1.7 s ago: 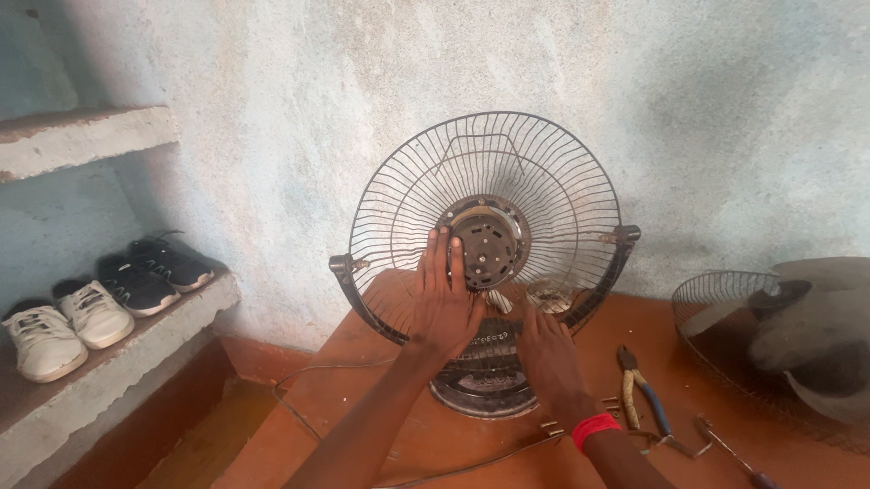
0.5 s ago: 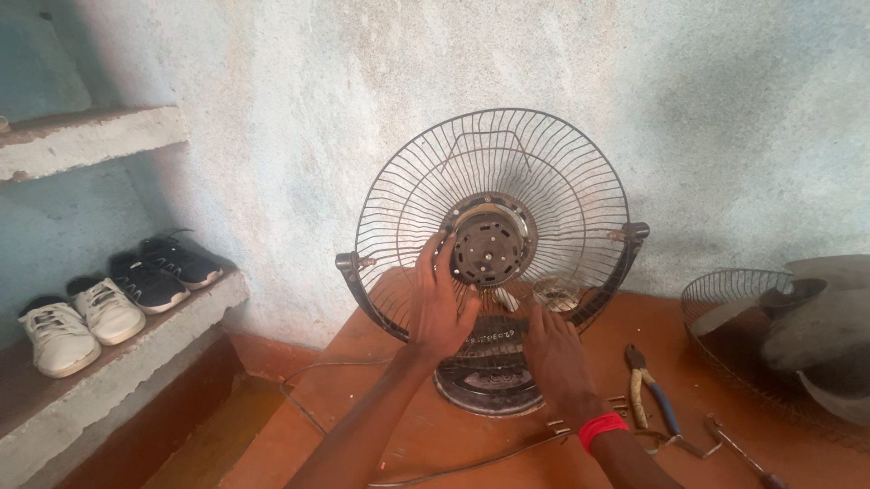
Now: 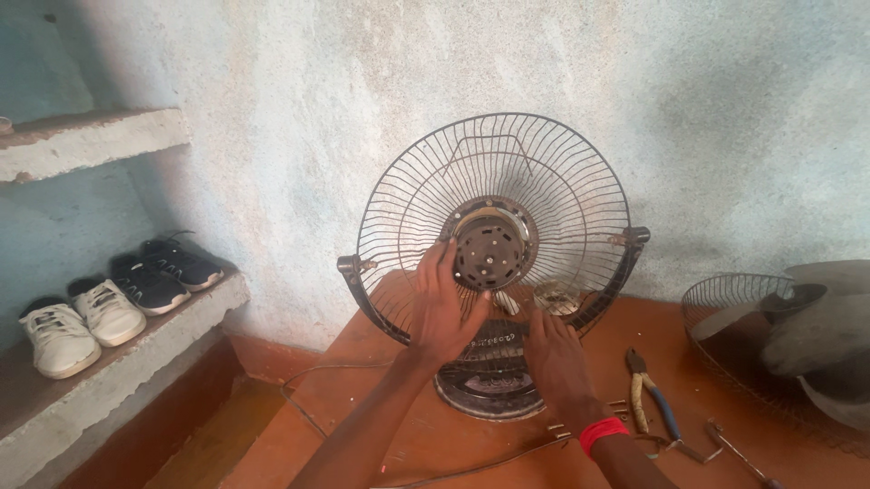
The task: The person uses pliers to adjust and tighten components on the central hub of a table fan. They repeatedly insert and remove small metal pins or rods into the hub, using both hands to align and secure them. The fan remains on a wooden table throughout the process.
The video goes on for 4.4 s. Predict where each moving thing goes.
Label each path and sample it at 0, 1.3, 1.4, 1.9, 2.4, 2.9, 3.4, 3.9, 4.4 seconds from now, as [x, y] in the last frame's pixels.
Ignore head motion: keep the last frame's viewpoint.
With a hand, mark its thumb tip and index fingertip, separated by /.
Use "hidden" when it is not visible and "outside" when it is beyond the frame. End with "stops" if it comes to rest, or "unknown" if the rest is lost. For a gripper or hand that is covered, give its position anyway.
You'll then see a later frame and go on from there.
left hand: [482, 291]/[449, 244] [466, 287]/[452, 273] [464, 287]/[450, 275] [472, 289]/[451, 257] [468, 290]/[459, 285] [453, 279]/[447, 255] [462, 276]/[448, 251] [450, 281]/[451, 239] [467, 271]/[454, 231]

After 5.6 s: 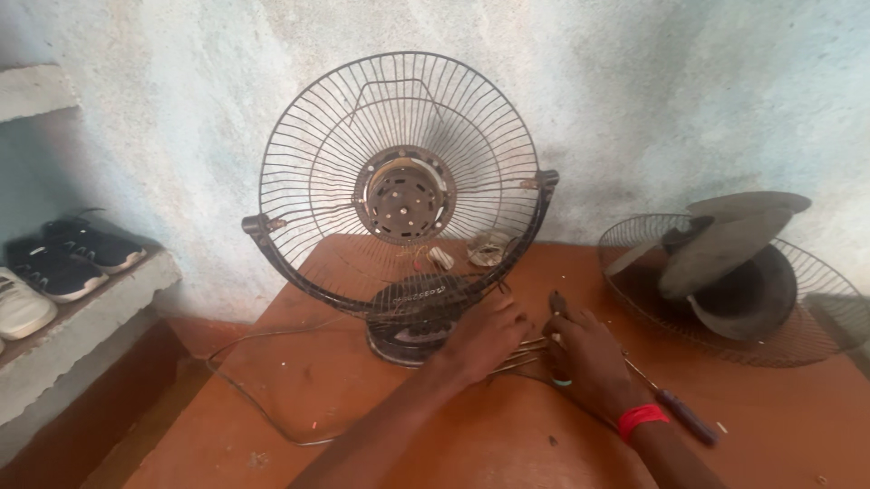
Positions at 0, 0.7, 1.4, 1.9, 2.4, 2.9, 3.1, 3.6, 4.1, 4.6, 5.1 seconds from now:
long thin metal bolt: [531, 342] [522, 353] [525, 304] [488, 231] [449, 211] [435, 210] [425, 210] [426, 210] [430, 212] [429, 207] [422, 228]
left hand: [510, 339]/[522, 330] [483, 369]/[495, 347] [491, 323]/[501, 307] [440, 249]/[399, 181] [415, 252]/[387, 169] [413, 252]/[387, 173] [412, 251]/[386, 173] [410, 255]/[384, 173] [413, 253]/[384, 184] [409, 258]/[397, 173] [397, 253]/[404, 173]
right hand: [551, 348]/[551, 338] [541, 358]/[542, 350] [547, 305]/[549, 295] [498, 234]/[502, 224] [460, 227]/[459, 213] [437, 222]/[443, 217] [421, 220]/[431, 214] [417, 216]/[430, 211] [416, 214]/[429, 217] [425, 212]/[435, 207] [419, 228]/[429, 225]

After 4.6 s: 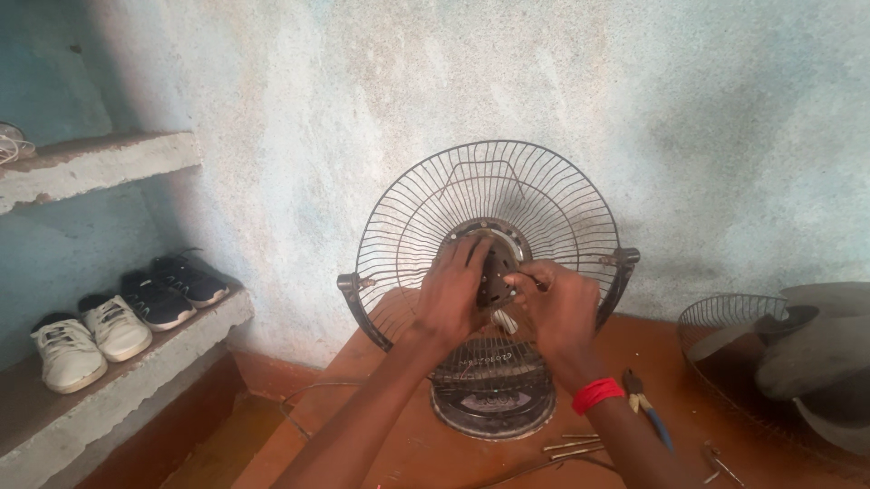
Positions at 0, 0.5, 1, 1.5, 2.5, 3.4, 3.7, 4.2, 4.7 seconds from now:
long thin metal bolt: [514, 273] [506, 293] [488, 312] [486, 317] [495, 313] [510, 297] [507, 295] [520, 283] [517, 280]
left hand: [489, 320]/[483, 238] [476, 313]/[490, 239] [471, 298]/[506, 248] [475, 304]/[515, 258] [470, 313]/[507, 244] [485, 311]/[496, 244] [480, 300]/[500, 238] [481, 157]/[462, 110] [520, 145]/[490, 146]
right hand: [510, 278]/[518, 273] [503, 293]/[512, 289] [499, 316]/[503, 313] [497, 319]/[501, 318] [502, 320]/[506, 316] [517, 301]/[516, 296] [514, 299]/[515, 293] [507, 286]/[519, 285] [506, 281]/[516, 281]

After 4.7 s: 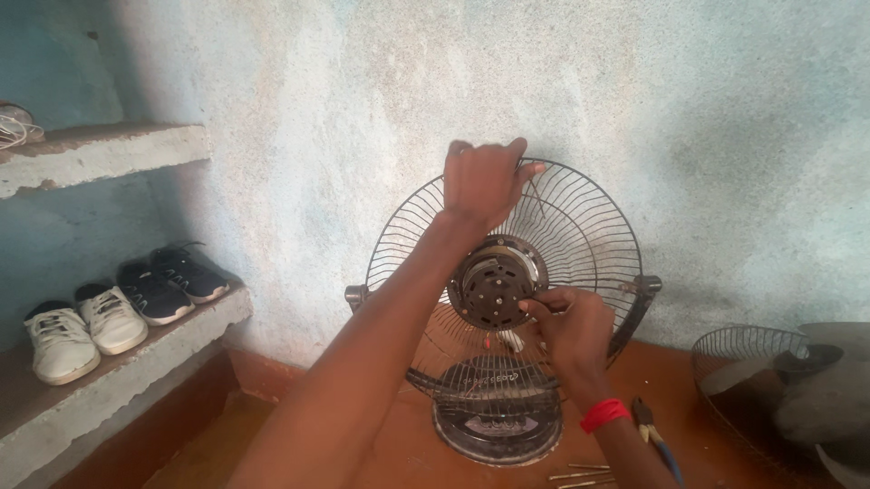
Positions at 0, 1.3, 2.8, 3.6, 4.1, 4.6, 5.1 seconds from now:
long thin metal bolt: hidden hidden [603, 478] [623, 478] [620, 460] [619, 454] [625, 459]
left hand: [548, 162]/[515, 160] [548, 162]/[515, 171] [601, 450]/[608, 439] [582, 462]/[581, 461] [585, 451]/[590, 444] [587, 446]/[589, 441] [595, 451]/[598, 441]
right hand: [524, 303]/[534, 303] [536, 305]/[537, 300] [651, 440]/[652, 421] [656, 480]/[651, 460] [647, 477]/[643, 456] [642, 467]/[642, 452] [650, 470]/[649, 453]

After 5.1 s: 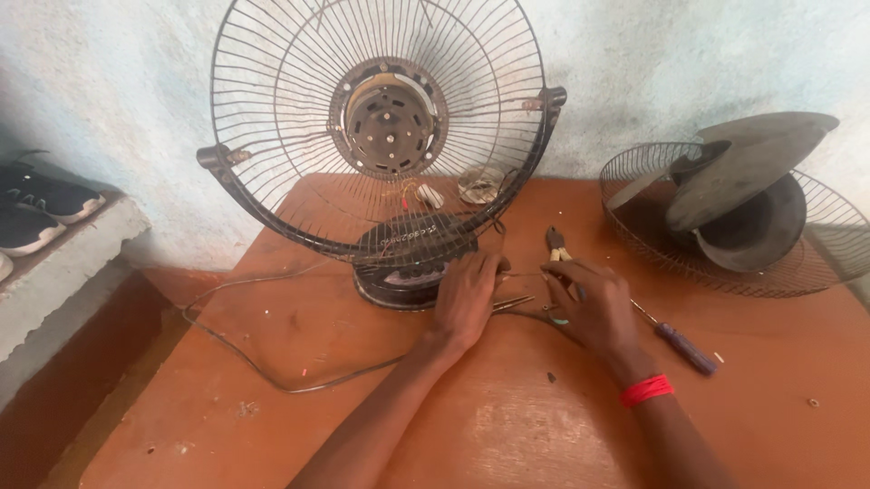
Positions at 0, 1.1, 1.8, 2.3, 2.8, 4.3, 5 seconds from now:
black table fan with wire guard: [389, 126] [389, 126] [390, 121] [392, 121] [388, 118] [364, 107] [379, 118]
long thin metal bolt: [525, 273] [474, 168] [405, 92] [387, 87] [384, 92] [358, 81] hidden
left hand: [501, 275]/[503, 265] [453, 181]/[456, 160] [359, 90]/[346, 55] [368, 90]/[361, 82] [366, 91]/[365, 83] outside outside
right hand: [549, 279]/[549, 264] [507, 185]/[509, 159] [442, 113]/[443, 90] [415, 109]/[416, 88] [399, 119]/[405, 101] [373, 98]/[379, 96] [366, 103]/[374, 106]

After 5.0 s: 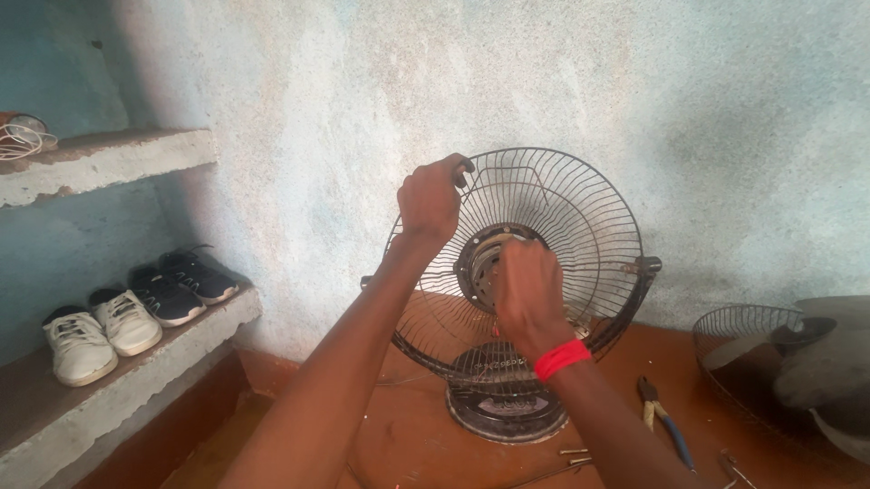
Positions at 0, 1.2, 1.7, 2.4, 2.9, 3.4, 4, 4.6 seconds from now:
long thin metal bolt: hidden hidden [527, 257] [511, 254] [505, 258] hidden hidden hidden
right hand: [502, 266]/[508, 268] [525, 265]/[530, 269] [526, 260]/[532, 265] [510, 260]/[517, 258] [505, 261]/[549, 260] [514, 262]/[529, 257] [539, 284]/[542, 264] [534, 285]/[526, 253]

